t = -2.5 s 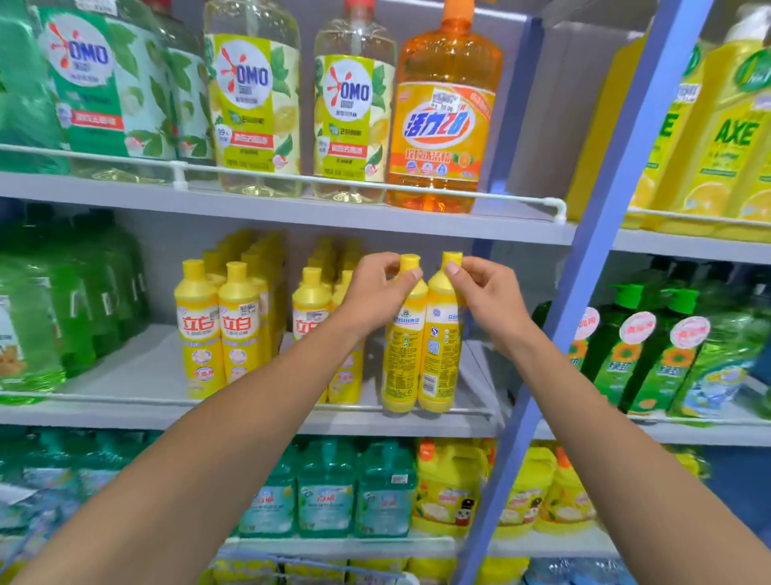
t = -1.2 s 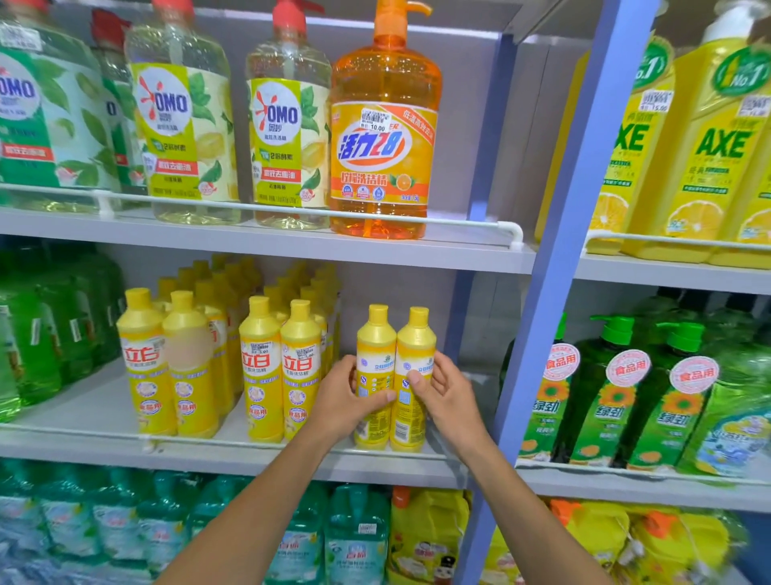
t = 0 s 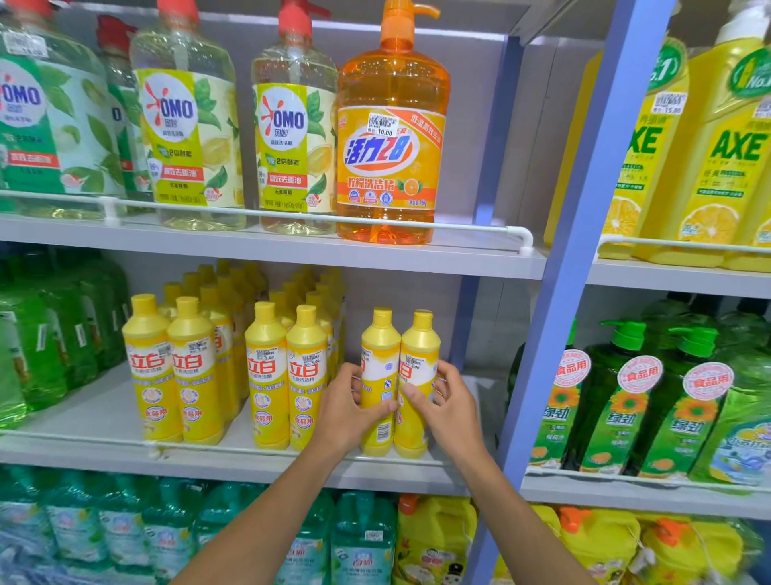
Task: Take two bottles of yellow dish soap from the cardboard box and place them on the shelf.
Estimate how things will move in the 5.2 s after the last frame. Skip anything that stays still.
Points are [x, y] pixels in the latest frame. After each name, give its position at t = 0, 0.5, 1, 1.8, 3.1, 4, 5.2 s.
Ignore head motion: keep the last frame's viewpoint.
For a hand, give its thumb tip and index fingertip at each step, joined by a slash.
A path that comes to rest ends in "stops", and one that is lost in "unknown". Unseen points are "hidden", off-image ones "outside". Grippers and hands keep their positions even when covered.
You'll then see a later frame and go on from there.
yellow dish soap bottle: [378, 384] [380, 379] [382, 373] [387, 329] [384, 324] stops
yellow dish soap bottle: [416, 385] [418, 380] [419, 377] [415, 332] [411, 328] stops
left hand: [398, 404]/[372, 378] [390, 419]/[373, 389] [390, 426]/[374, 401] [397, 376]/[379, 368] [396, 366]/[380, 364] [395, 362]/[380, 359] [317, 545]/[315, 463]
right hand: [408, 388]/[422, 362] [408, 413]/[423, 385] [394, 422]/[418, 410] [401, 373]/[413, 375] [399, 372]/[413, 369] [399, 372]/[414, 368] [349, 521]/[385, 454]

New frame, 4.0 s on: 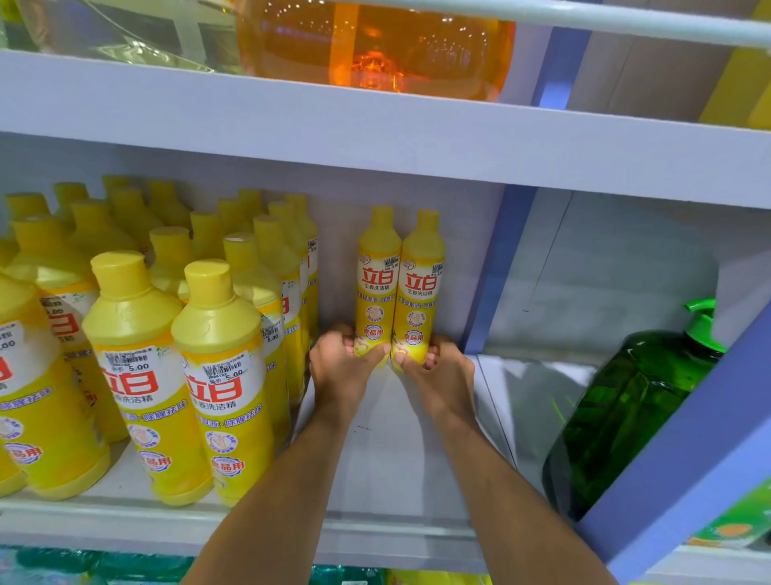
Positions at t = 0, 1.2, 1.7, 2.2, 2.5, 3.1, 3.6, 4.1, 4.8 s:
yellow dish soap bottle: [376, 287] [382, 255] stops
yellow dish soap bottle: [417, 291] [422, 263] stops
left hand: [391, 342]/[368, 336] outside outside outside outside outside outside outside [113, 530]/[76, 410]
right hand: [395, 355]/[417, 348] outside/[368, 567] outside outside outside outside outside outside [214, 560]/[298, 416]

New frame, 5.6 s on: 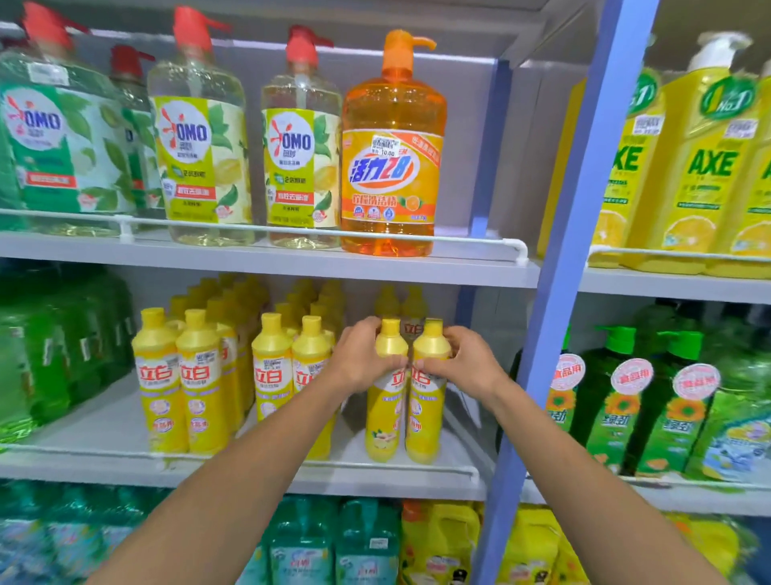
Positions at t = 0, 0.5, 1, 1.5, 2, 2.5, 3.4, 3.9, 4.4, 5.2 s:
yellow dish soap bottle: [387, 391] [384, 389] [384, 388] [383, 388] [382, 383] [380, 364] [384, 348] stops
yellow dish soap bottle: [426, 392] [421, 389] [420, 390] [419, 391] [419, 387] [412, 369] [413, 350] stops
left hand: [407, 365]/[385, 342] [404, 406]/[382, 383] [396, 409]/[381, 386] [394, 421]/[380, 386] [394, 427]/[380, 396] [394, 402]/[377, 387] [394, 388]/[381, 370] [396, 387]/[380, 368] [396, 418]/[381, 397] outside
right hand: [413, 370]/[429, 345] [410, 389]/[429, 366] [412, 398]/[425, 373] [408, 405]/[421, 377] [403, 432]/[422, 402] [392, 407]/[417, 391] [402, 389]/[417, 381] [400, 389]/[417, 381] [405, 401]/[418, 401] outside/[246, 583]

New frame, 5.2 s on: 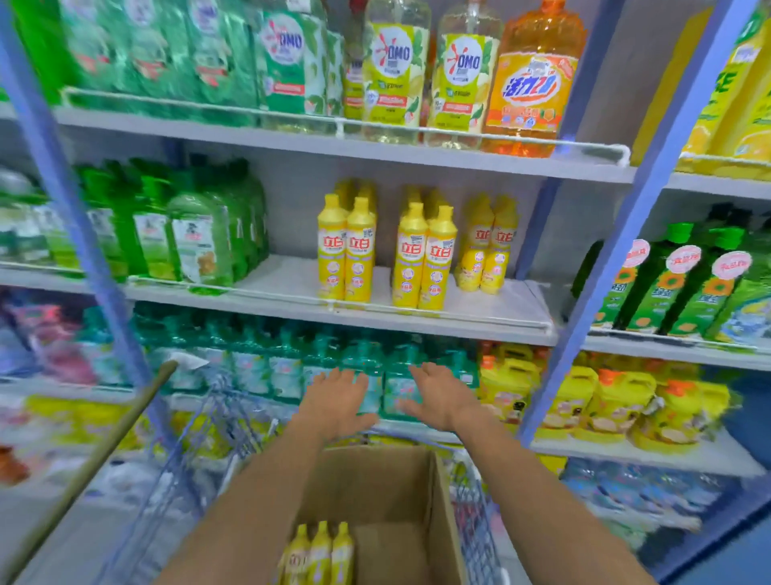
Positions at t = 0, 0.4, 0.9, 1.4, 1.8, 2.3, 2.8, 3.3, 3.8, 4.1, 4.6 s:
yellow dish soap bottle: [319, 556] [319, 556] [319, 556] outside outside [331, 507] [373, 357] [466, 260] [497, 254] [498, 262] [489, 267]
yellow dish soap bottle: [342, 556] [342, 556] [342, 556] outside outside [356, 511] [404, 358] [497, 268] [527, 255] [524, 264] [520, 266]
left hand: [375, 414]/[356, 377] [309, 510]/[293, 478] [319, 542]/[306, 525] [327, 544]/[316, 536] [331, 556]/[327, 540] [343, 494]/[341, 482] [392, 320]/[394, 314] [484, 217]/[479, 222] [517, 209]/[502, 219] [514, 230]/[497, 229] [499, 284]/[484, 268]
right hand: [391, 400]/[410, 367] [327, 501]/[344, 471] [338, 537]/[349, 526] [331, 549]/[345, 546] [343, 562]/[349, 554] [351, 499]/[366, 490] [408, 340]/[411, 321] [496, 246]/[497, 232] [521, 236]/[523, 226] [516, 251]/[519, 234] [517, 256]/[521, 246]

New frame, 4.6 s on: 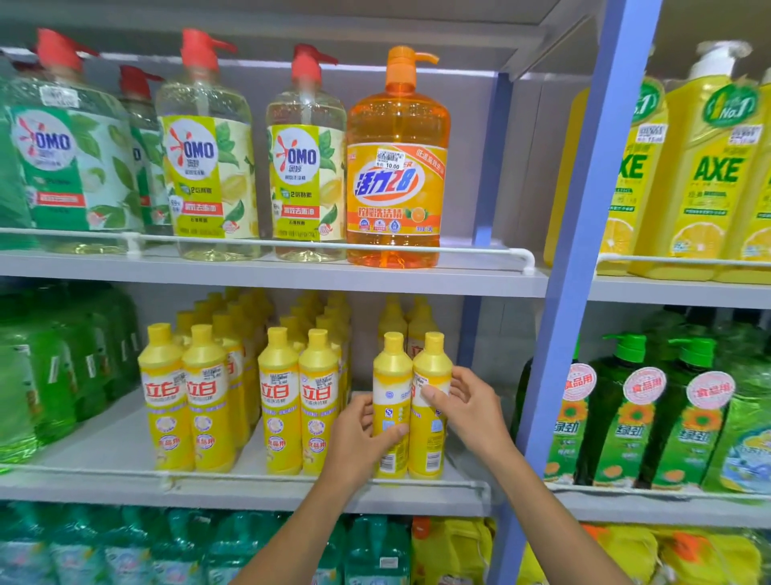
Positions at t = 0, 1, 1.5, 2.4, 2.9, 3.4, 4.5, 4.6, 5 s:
yellow dish soap bottle: [390, 405] [389, 407] [389, 406] [391, 403] [389, 397] [388, 383] [389, 372] stops
yellow dish soap bottle: [429, 406] [427, 409] [428, 408] [428, 404] [426, 399] [422, 384] [421, 374] stops
left hand: [406, 431]/[388, 404] [405, 433]/[386, 403] [401, 434]/[386, 404] [410, 431]/[384, 402] [405, 441]/[382, 414] [405, 421]/[380, 405] [406, 411]/[382, 394] [406, 411]/[382, 395] [399, 416]/[379, 401]
right hand: [424, 391]/[434, 372] [415, 396]/[433, 371] [415, 402]/[434, 372] [418, 409]/[430, 381] [410, 433]/[426, 401] [403, 416]/[419, 398] [405, 404]/[419, 393] stops

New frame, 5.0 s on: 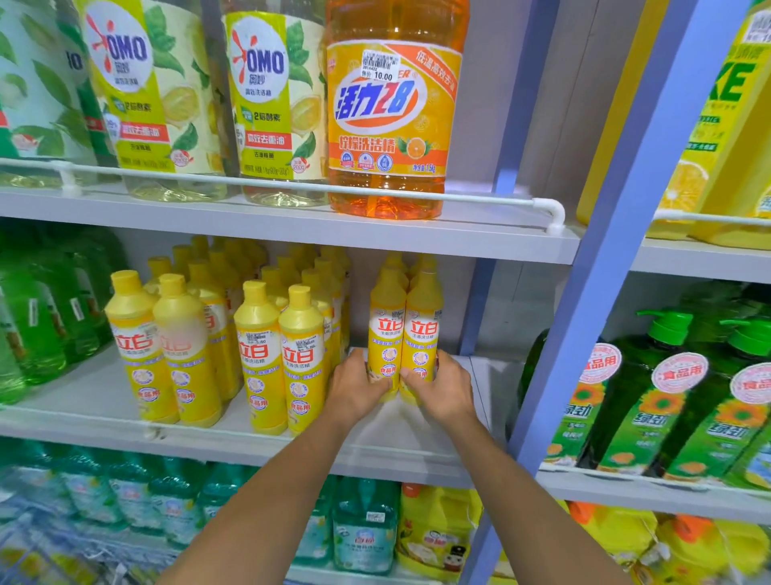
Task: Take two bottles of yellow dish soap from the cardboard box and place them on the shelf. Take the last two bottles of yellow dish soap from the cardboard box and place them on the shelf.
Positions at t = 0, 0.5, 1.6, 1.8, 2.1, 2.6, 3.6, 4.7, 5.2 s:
yellow dish soap bottle: [385, 334] [387, 307] stops
yellow dish soap bottle: [420, 337] [421, 312] stops
yellow dish soap bottle: hidden hidden outside outside outside outside outside [361, 379] [368, 383]
yellow dish soap bottle: hidden hidden outside outside outside outside outside [406, 383] [414, 389]
left hand: [392, 381]/[373, 363] [354, 529]/[348, 454] outside outside outside outside outside/[147, 581] [389, 296]/[375, 296] [387, 347]/[392, 340]
right hand: [401, 371]/[418, 364] [372, 485]/[413, 430] outside outside outside outside outside [407, 328]/[421, 307] [413, 373]/[429, 342]

